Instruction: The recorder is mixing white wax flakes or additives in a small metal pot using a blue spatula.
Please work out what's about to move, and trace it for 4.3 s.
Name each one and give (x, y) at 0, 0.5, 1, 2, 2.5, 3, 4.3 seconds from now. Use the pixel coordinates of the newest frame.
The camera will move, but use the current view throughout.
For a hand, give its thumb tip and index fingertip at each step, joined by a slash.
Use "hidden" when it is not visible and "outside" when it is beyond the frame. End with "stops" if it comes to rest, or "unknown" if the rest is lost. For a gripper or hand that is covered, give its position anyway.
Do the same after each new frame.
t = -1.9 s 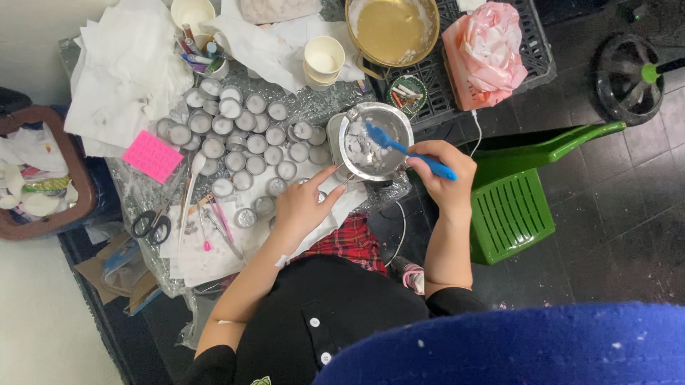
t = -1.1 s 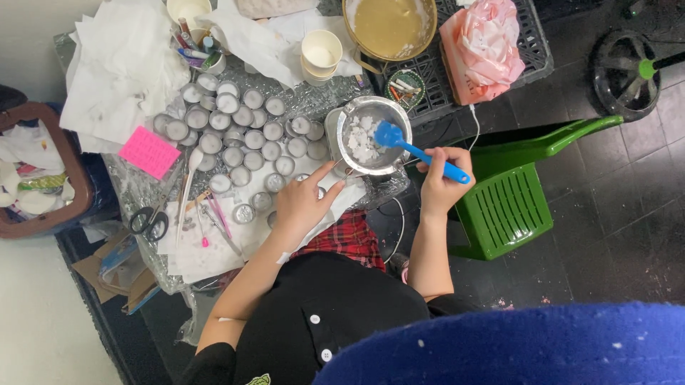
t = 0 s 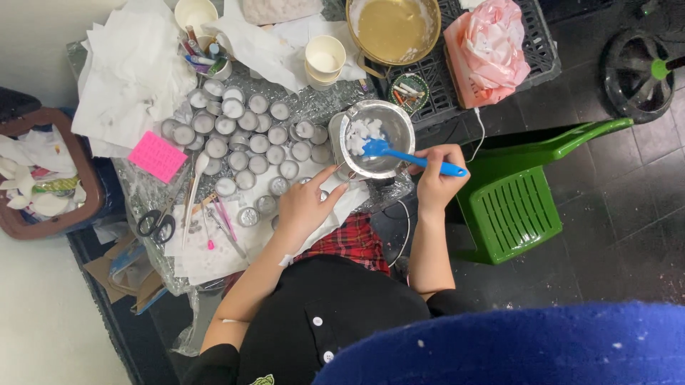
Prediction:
blue spatula: (412, 159) (411, 149) (410, 152) (422, 161) (410, 162) (401, 150) (411, 157)
right hand: (437, 146)/(430, 155) (436, 142)/(428, 149) (436, 134)/(424, 147) (448, 148)/(433, 155) (429, 136)/(420, 155) (416, 136)/(411, 147) (432, 146)/(424, 156)

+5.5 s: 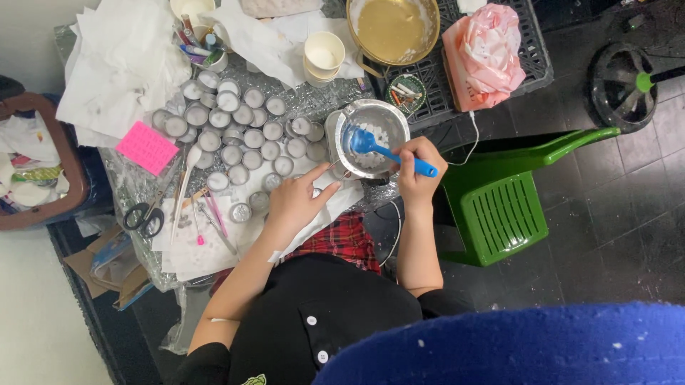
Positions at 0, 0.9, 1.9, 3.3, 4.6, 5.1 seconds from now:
blue spatula: (393, 156) (402, 163) (419, 164) (419, 158) (420, 149) (413, 149)
right hand: (405, 145)/(400, 153) (420, 150)/(412, 160) (447, 151)/(429, 161) (446, 141)/(429, 154) (440, 140)/(426, 147) (434, 142)/(427, 147)

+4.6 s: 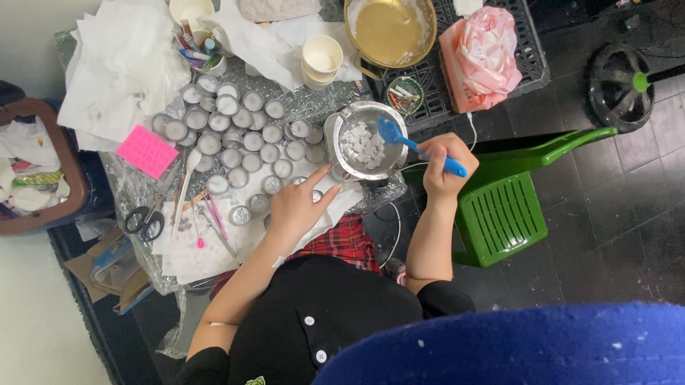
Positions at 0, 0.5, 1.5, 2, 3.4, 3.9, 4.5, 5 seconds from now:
blue spatula: (420, 150) (413, 149) (418, 151) (405, 161) (422, 150) (402, 154) (412, 144) (412, 146)
right hand: (439, 141)/(426, 148) (434, 143)/(426, 148) (435, 137)/(426, 148) (423, 143)/(411, 158) (445, 130)/(429, 146) (420, 138)/(411, 153) (425, 130)/(426, 137) (424, 138)/(426, 140)

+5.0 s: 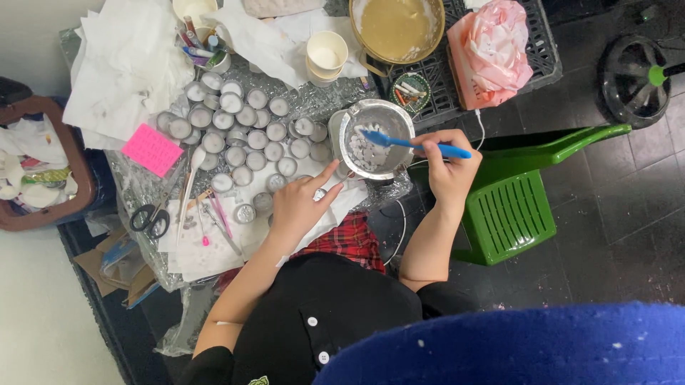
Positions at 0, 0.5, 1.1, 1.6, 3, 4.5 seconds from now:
blue spatula: (415, 145) (404, 137) (413, 138) (402, 143) (413, 158) (403, 148)
right hand: (427, 138)/(429, 140) (419, 137)/(415, 141) (436, 139)/(431, 141) (417, 138)/(413, 144) (433, 144)/(428, 150) (429, 144)/(423, 146)

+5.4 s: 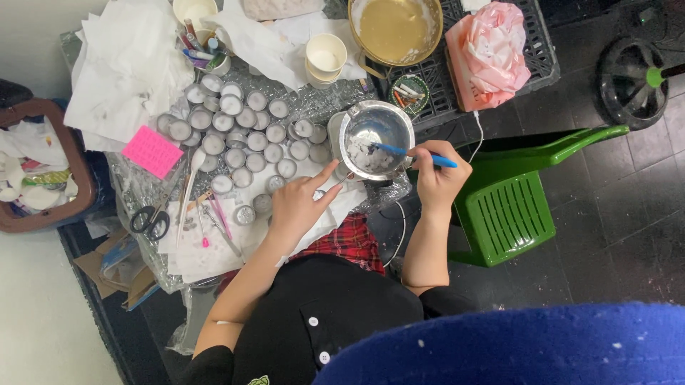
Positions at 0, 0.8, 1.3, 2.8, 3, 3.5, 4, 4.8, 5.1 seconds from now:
blue spatula: (413, 154) (406, 154) (408, 144) (401, 148) (400, 145) (407, 151) (411, 162) (397, 141) (419, 149)
right hand: (421, 143)/(420, 148) (427, 141)/(421, 145) (432, 139)/(426, 142) (405, 144)/(409, 146) (409, 139)/(409, 142) (434, 150)/(424, 148) (429, 147)/(421, 150) (410, 140)/(407, 135) (437, 147)/(429, 145)

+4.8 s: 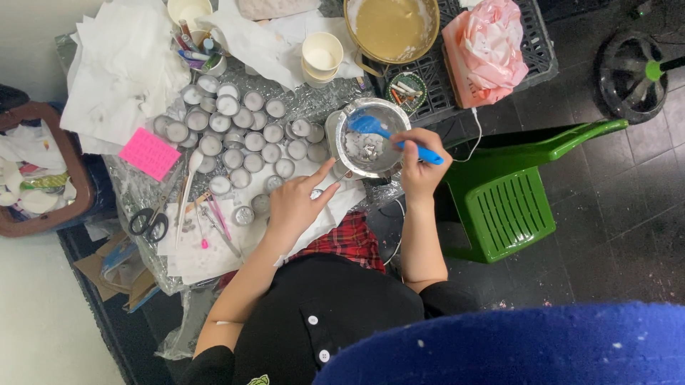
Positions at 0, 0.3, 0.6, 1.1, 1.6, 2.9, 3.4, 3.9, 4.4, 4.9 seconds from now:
blue spatula: (396, 140) (418, 148) (421, 149) (405, 160) (409, 152) (404, 147) (408, 139) (413, 151) (413, 165) (412, 157)
right hand: (408, 139)/(406, 134) (435, 145)/(428, 143) (439, 143)/(430, 145) (422, 147)/(418, 149) (432, 145)/(428, 145) (424, 131)/(417, 136) (426, 126)/(420, 131) (435, 131)/(425, 136) (413, 160)/(411, 169) (407, 168)/(413, 162)

